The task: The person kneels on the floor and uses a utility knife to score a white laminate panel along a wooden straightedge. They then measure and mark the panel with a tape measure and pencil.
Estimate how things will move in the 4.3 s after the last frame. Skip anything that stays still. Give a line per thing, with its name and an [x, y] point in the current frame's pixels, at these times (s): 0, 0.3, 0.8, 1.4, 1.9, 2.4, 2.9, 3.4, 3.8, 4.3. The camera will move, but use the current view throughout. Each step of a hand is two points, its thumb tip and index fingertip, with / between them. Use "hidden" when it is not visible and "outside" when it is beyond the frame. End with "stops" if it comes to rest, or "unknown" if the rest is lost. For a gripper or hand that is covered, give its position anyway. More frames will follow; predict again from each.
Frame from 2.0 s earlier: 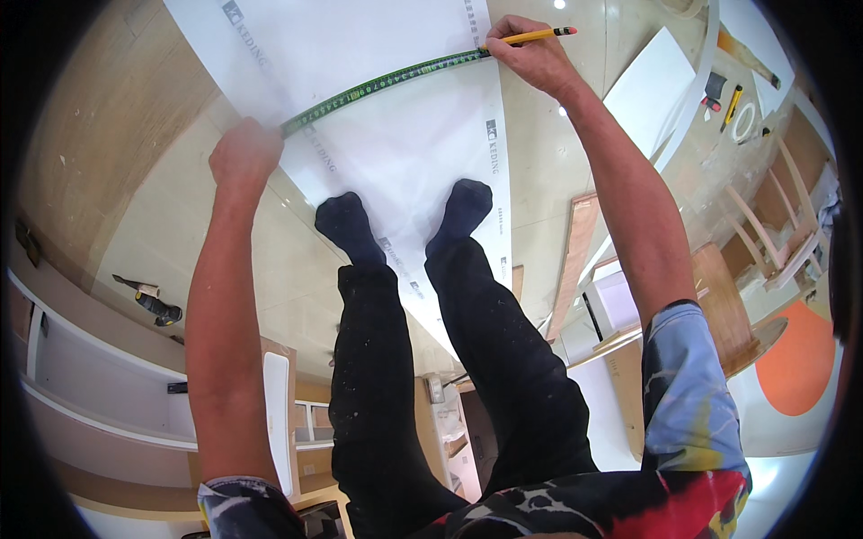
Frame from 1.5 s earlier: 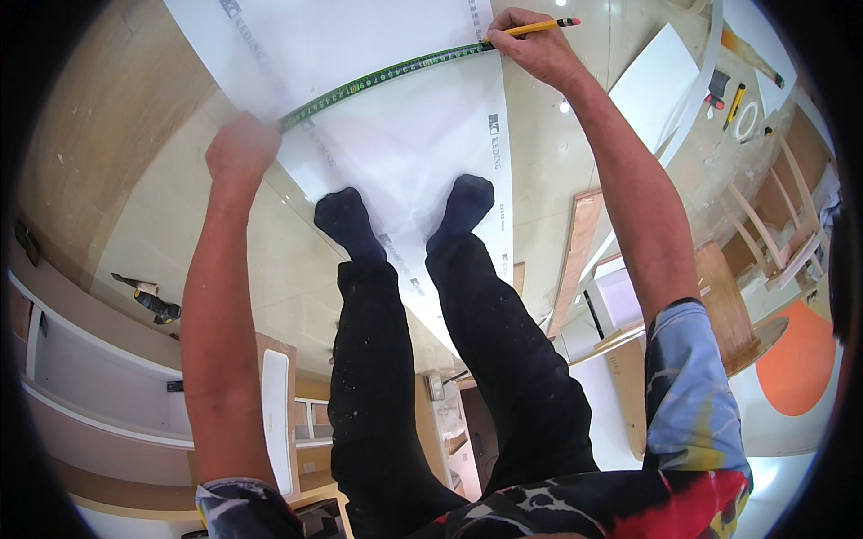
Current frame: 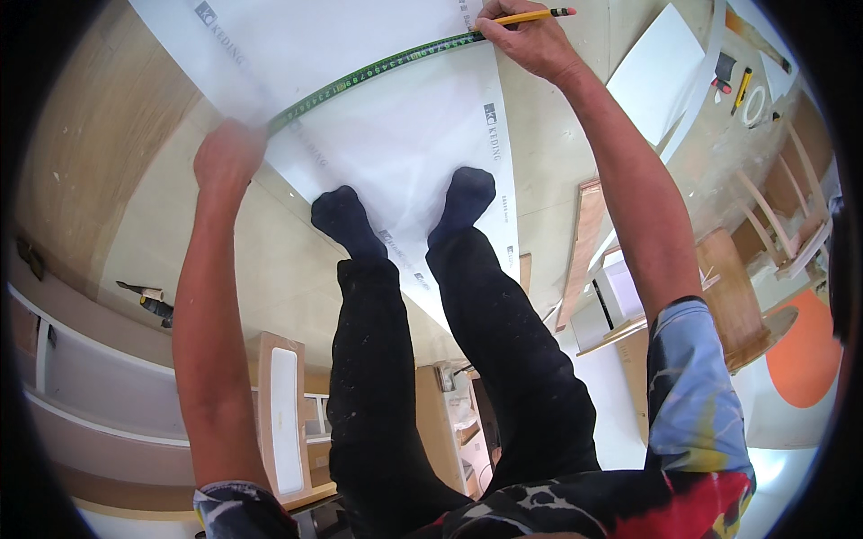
tape measure with black case and green blade: [271, 128] [270, 130] [268, 155] [149, 214] hidden hidden hidden hidden hidden hidden
yellow pencil: [526, 18] [527, 20] [636, 113] [671, 251] hidden hidden hidden hidden hidden hidden
left hand: [261, 127]/[246, 151] [260, 129]/[245, 153] [261, 154]/[251, 165] [140, 214]/[155, 214] unknown
right hand: [480, 25]/[488, 28] [481, 24]/[489, 29] [614, 74]/[605, 69] [651, 228]/[637, 224] unknown

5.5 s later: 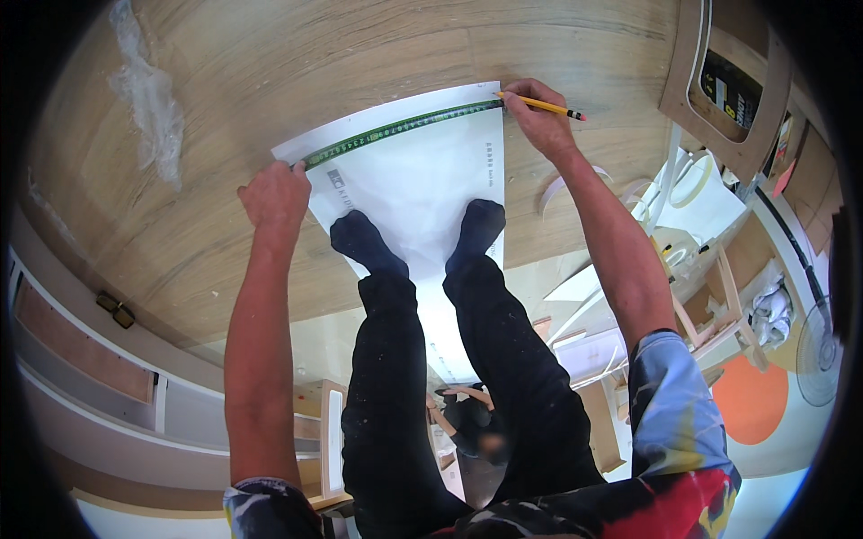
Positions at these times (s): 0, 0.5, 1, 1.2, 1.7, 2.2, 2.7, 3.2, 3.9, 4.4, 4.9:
tape measure with black case and green blade: hidden [303, 160] [303, 159] [304, 160] [304, 159] [304, 159] [302, 161] [321, 270] [246, 536] outside [437, 535]
yellow pencil: [542, 105] [536, 100] [533, 99] [531, 99] [533, 99] [532, 100] [531, 99] [580, 314] [494, 500] outside outside
right hand: [503, 96]/[506, 97] [500, 98]/[500, 97] [497, 99]/[498, 96] [497, 98]/[498, 98] [496, 99]/[496, 96] [497, 100]/[498, 97] [497, 99]/[497, 96] [567, 300]/[564, 297] [498, 496]/[490, 488] outside outside/[456, 537]

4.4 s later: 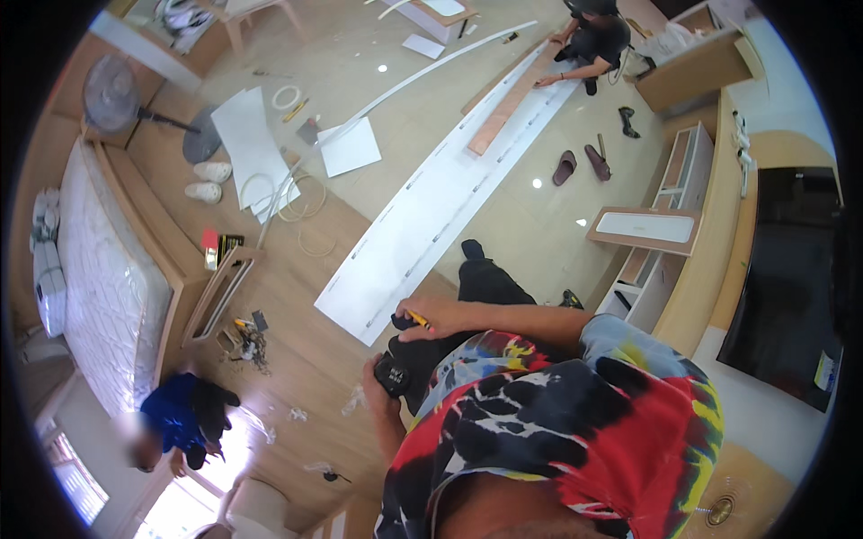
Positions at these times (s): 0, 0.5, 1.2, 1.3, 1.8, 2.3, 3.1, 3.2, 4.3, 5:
tape measure with black case and green blade: [391, 376] [486, 252] [442, 145] [426, 128] [420, 38] [464, 6] [395, 52] [397, 50] [365, 32] [415, 70]
yellow pencil: [418, 319] [504, 249] [455, 149] [439, 131] [426, 44] [470, 18] hidden hidden [365, 34] [413, 78]
left hand: [367, 361]/[382, 353] [452, 249]/[466, 253] [424, 150]/[435, 159] [412, 133]/[422, 142] [412, 38]/[414, 53] [339, 23]/[337, 32] outside/[356, 2] [351, 5]/[350, 11] [345, 38]/[343, 38] [369, 62]/[371, 42]
right hand: [406, 338]/[402, 314] [490, 270]/[483, 231] [434, 159]/[441, 142] [417, 138]/[428, 125] [406, 43]/[420, 38] [454, 9]/[470, 23] [387, 50]/[402, 76] [386, 48]/[403, 73] [356, 31]/[373, 34] [403, 71]/[422, 78]

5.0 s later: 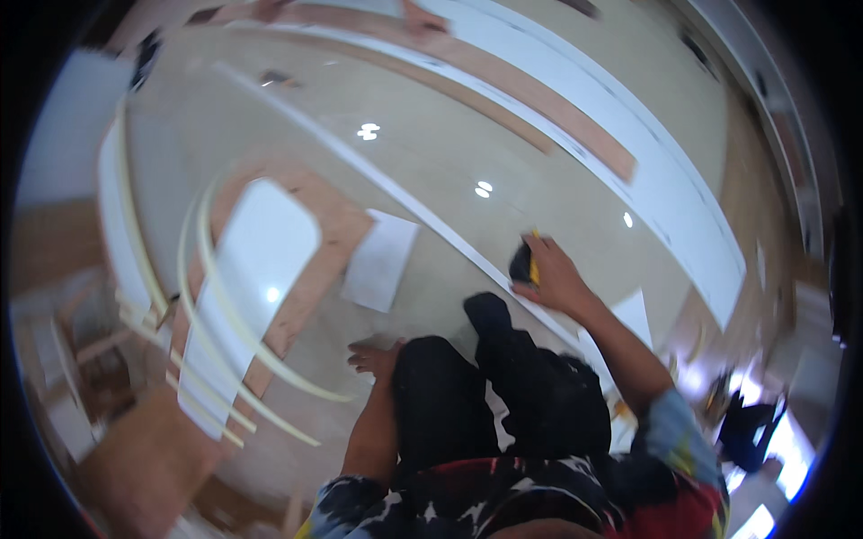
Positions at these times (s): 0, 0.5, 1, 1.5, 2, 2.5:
tape measure with black case and green blade: [522, 264] [538, 287] stops
yellow pencil: [534, 263] [531, 239] [554, 211] [570, 190] [571, 165] [588, 168]
long white laminate panel: [587, 101] [587, 101] [587, 101] [574, 122] [562, 117] [549, 101]
right hand: [515, 292]/[522, 240] [520, 236]/[532, 220] [556, 168]/[557, 164] [572, 169]/[568, 172] [569, 146]/[562, 153] [586, 151]/[584, 154]

